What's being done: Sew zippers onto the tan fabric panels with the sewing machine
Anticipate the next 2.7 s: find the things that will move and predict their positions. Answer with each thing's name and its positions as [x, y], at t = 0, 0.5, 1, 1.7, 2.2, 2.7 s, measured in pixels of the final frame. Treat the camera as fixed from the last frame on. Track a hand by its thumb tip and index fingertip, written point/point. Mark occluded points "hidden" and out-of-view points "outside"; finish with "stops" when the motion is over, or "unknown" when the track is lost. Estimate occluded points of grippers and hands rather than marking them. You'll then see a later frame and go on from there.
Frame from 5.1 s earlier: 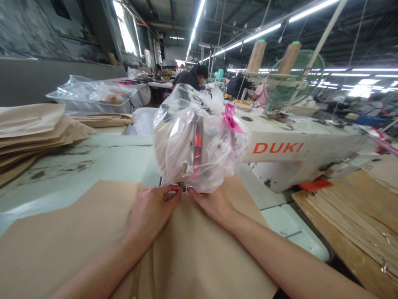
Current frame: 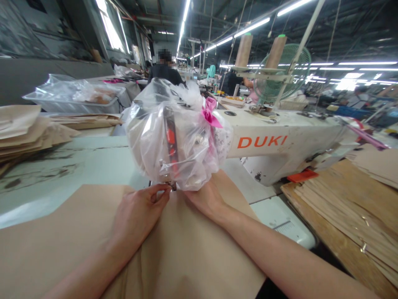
pink-handled scissors: [365, 135] [365, 135] [365, 135] [365, 135] [380, 126] hidden
right hand: [184, 186]/[182, 177] [185, 186]/[182, 179] [185, 188]/[183, 181] [188, 192]/[190, 198] [364, 125]/[381, 130] unknown

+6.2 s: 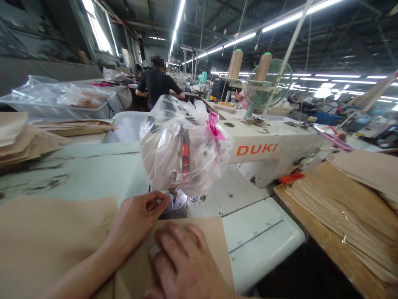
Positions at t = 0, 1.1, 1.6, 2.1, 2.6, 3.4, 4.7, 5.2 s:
right hand: outside/[147, 262] [192, 188]/[188, 187] [192, 188]/[188, 187] [191, 189]/[187, 186] [192, 188]/[188, 186] [180, 195]/[177, 188] [184, 192]/[182, 182] [181, 196]/[178, 191]

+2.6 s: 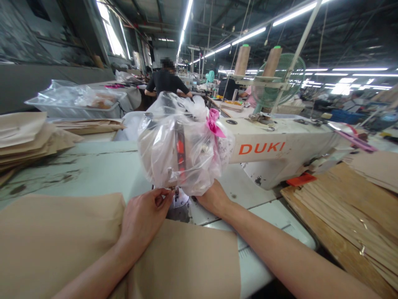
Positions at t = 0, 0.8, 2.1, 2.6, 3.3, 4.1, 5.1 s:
right hand: [194, 187]/[189, 184] [181, 193]/[178, 187] [184, 190]/[183, 180] [182, 194]/[179, 189] stops

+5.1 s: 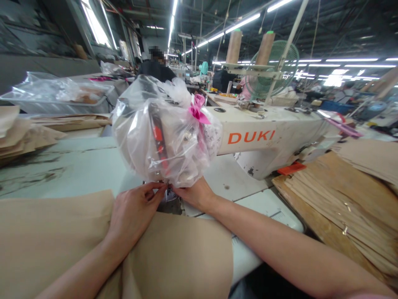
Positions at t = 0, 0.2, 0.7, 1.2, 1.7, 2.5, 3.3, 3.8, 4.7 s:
right hand: [174, 185]/[171, 181] [173, 186]/[172, 183] [177, 186]/[172, 181] [177, 185]/[176, 182] [168, 188]/[175, 195] [184, 184]/[181, 188] [184, 183]/[180, 185] [184, 184]/[178, 183] [174, 187]/[170, 182]

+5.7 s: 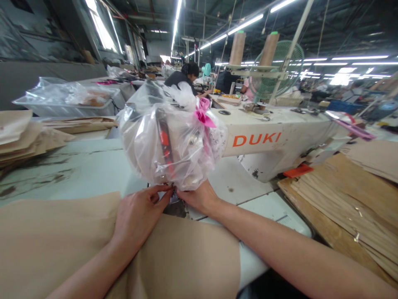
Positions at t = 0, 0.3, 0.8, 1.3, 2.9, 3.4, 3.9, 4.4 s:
pink-handled scissors: [353, 127] [353, 127] [353, 127] [353, 127] [342, 119] [195, 201] [268, 180] [337, 118]
left hand: [169, 191]/[166, 192] [167, 191]/[166, 191] [166, 190]/[166, 192] [166, 190]/[165, 191] [171, 195]/[176, 195] [170, 195]/[177, 196] [164, 192]/[170, 194] [166, 189]/[168, 190]
right hand: [178, 189]/[175, 187] [180, 190]/[175, 184] [178, 187]/[176, 180] [185, 184]/[184, 185] [353, 118]/[360, 125] [195, 208]/[201, 209] [266, 180]/[267, 185] [337, 122]/[336, 115]

